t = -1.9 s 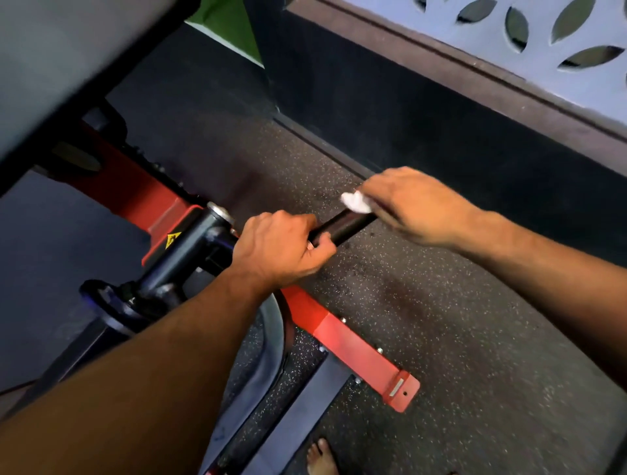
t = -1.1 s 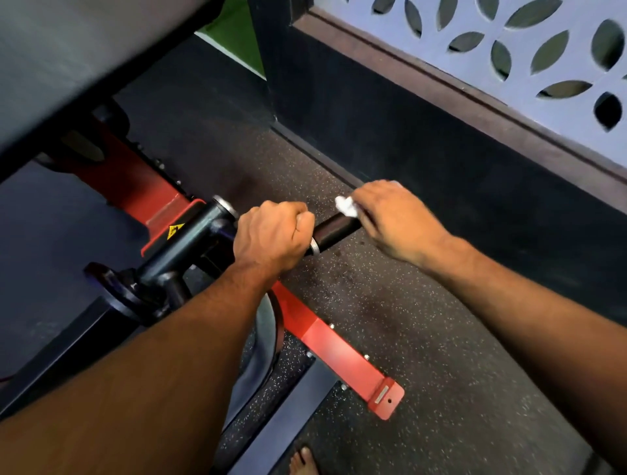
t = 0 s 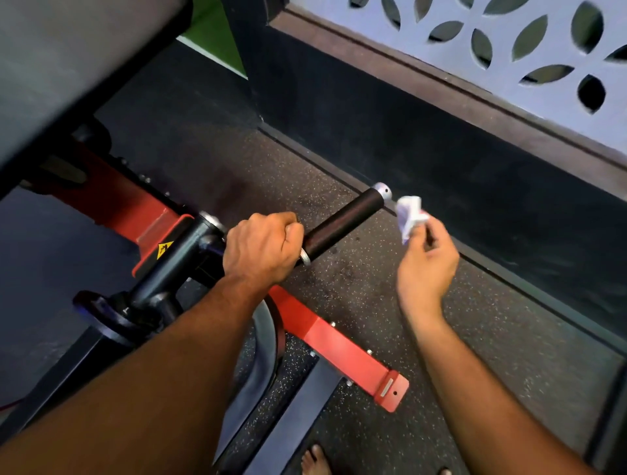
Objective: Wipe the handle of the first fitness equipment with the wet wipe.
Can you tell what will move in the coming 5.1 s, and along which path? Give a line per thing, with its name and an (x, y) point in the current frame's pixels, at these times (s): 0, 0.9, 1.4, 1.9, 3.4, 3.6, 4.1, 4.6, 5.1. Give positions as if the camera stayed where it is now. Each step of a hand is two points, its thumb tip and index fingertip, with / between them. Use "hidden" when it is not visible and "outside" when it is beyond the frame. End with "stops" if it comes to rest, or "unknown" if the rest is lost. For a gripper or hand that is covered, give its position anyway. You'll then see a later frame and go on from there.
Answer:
white wet wipe: (409, 216) (328, 246) (396, 185) (256, 333) (150, 465) (159, 452) (150, 442) (144, 436) (138, 465)
left hand: (290, 225)/(284, 243) (300, 232)/(298, 205) (297, 233)/(296, 205) (184, 420)/(177, 385) (171, 472)/outside outside outside outside outside
right hand: (417, 228)/(405, 217) (327, 255)/(320, 244) (400, 200)/(387, 191) (280, 330)/(260, 324) (156, 444)/(152, 457) (165, 445)/(169, 433) (147, 444)/(157, 427) (156, 441)/(157, 430) outside/(141, 453)

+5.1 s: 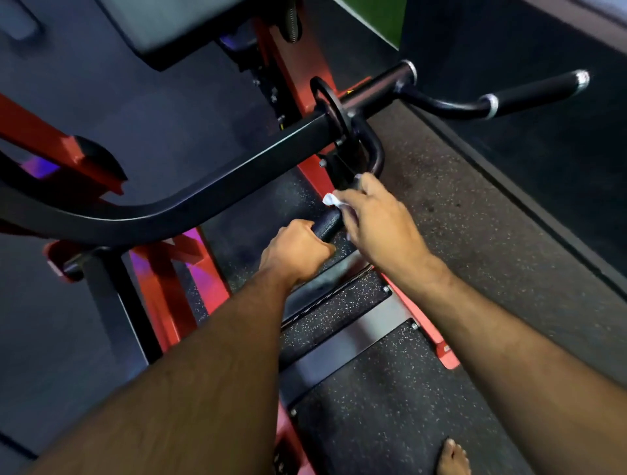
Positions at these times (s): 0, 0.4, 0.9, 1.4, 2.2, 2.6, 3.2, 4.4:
white wet wipe: (333, 201) (331, 197) (343, 199) (329, 196) (296, 233) (321, 213) (376, 207) (358, 218)
left hand: (331, 250)/(319, 250) (332, 247)/(318, 247) (311, 266)/(294, 245) (306, 263)/(290, 246) (307, 268)/(291, 248) (310, 265)/(292, 251) (306, 228)/(295, 221) (314, 199)/(308, 183)
right hand: (341, 206)/(333, 198) (340, 205)/(337, 197) (360, 199)/(359, 196) (342, 201)/(347, 199) (307, 236)/(307, 230) (338, 216)/(335, 211) (384, 201)/(380, 202) (345, 210)/(338, 207)

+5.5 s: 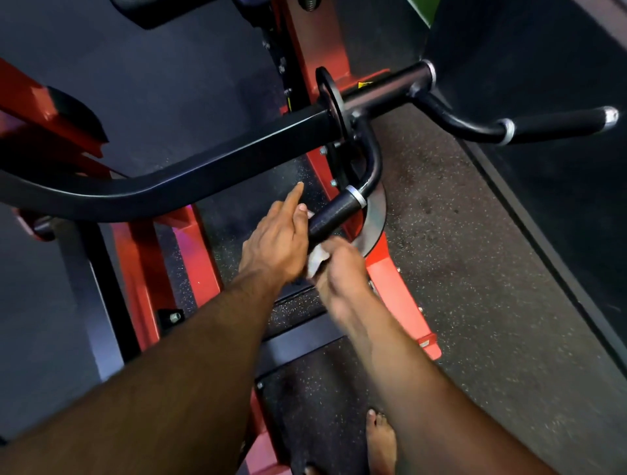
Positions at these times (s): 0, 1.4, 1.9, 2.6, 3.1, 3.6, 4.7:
white wet wipe: (316, 259) (331, 224) (295, 280) (321, 207) (302, 224) (271, 252) (330, 202)
left hand: (299, 204)/(299, 180) (298, 206)/(297, 180) (298, 205)/(296, 177) (276, 262)/(273, 255) (277, 264)/(271, 252) (277, 264)/(271, 253) (278, 265)/(272, 258)
right hand: (316, 245)/(308, 235) (345, 229)/(345, 226) (291, 292)/(281, 287) (327, 202)/(327, 206) (329, 230)/(297, 216) (292, 277)/(272, 243) (348, 208)/(334, 194)

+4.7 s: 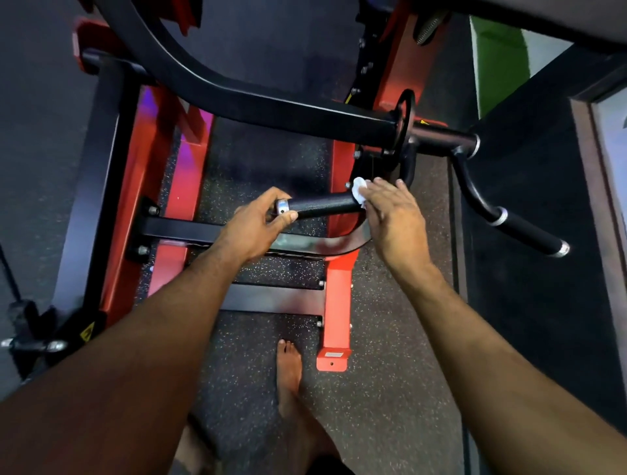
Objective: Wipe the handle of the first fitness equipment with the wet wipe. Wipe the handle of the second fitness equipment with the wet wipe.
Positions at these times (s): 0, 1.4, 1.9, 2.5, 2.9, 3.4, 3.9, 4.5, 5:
white wet wipe: (360, 190) (334, 194) (300, 231) (298, 194) (260, 218) hidden hidden hidden hidden
left hand: (294, 212)/(290, 205) (289, 214)/(292, 205) (288, 214)/(287, 197) (276, 228)/(281, 185) (258, 246)/(248, 193) unknown
right hand: (371, 202)/(366, 186) (373, 210)/(332, 179) (306, 227)/(299, 220) (319, 227)/(311, 188) (282, 213)/(261, 213) unknown

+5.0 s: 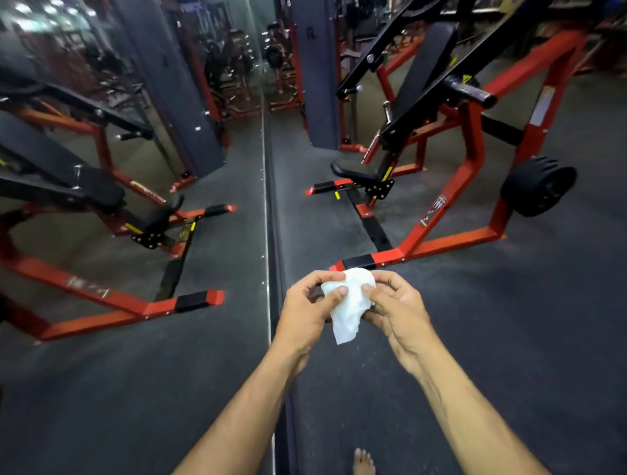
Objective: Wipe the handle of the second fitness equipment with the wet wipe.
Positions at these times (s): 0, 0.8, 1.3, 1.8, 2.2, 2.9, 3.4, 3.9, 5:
white wet wipe: (348, 302) (342, 147) (338, 121) (351, 109) (358, 109) (375, 114) (386, 120) stops
left hand: (344, 290)/(344, 281) (337, 140)/(340, 136) (335, 113)/(338, 110) (338, 99)/(340, 97) (347, 103)/(349, 102) (368, 105)/(371, 104) (380, 115)/(389, 116) stops
right hand: (364, 289)/(364, 280) (349, 138)/(346, 142) (345, 115)/(345, 117) (354, 103)/(350, 103) (363, 104)/(360, 105) (378, 111)/(380, 110) (386, 119)/(390, 119) stops

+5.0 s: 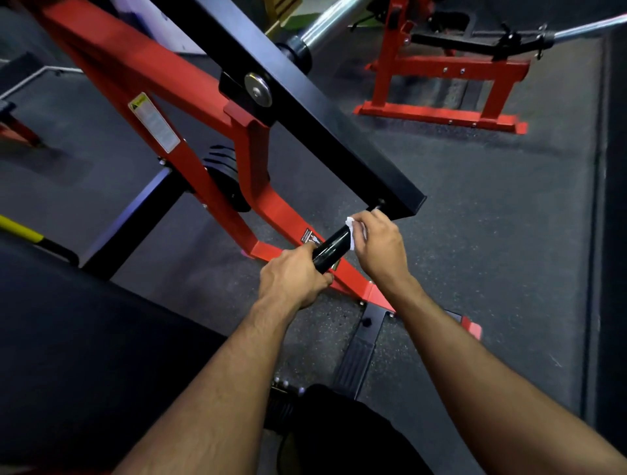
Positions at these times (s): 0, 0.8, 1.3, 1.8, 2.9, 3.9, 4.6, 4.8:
white wet wipe: (352, 231) (343, 240) (333, 247) (337, 249) (309, 257) (309, 265) (328, 245) (292, 275)
left hand: (330, 271)/(318, 255) (334, 264)/(315, 254) (312, 289)/(289, 279) (312, 291)/(288, 282) (311, 292)/(288, 283) (310, 293)/(289, 283) (310, 294)/(287, 288) (309, 294)/(289, 279)
right hand: (355, 221)/(352, 225) (344, 229)/(341, 231) (338, 246)/(333, 242) (337, 238)/(334, 241) (311, 253)/(310, 258) (309, 264)/(307, 266) (330, 244)/(327, 248) (294, 273)/(290, 278)

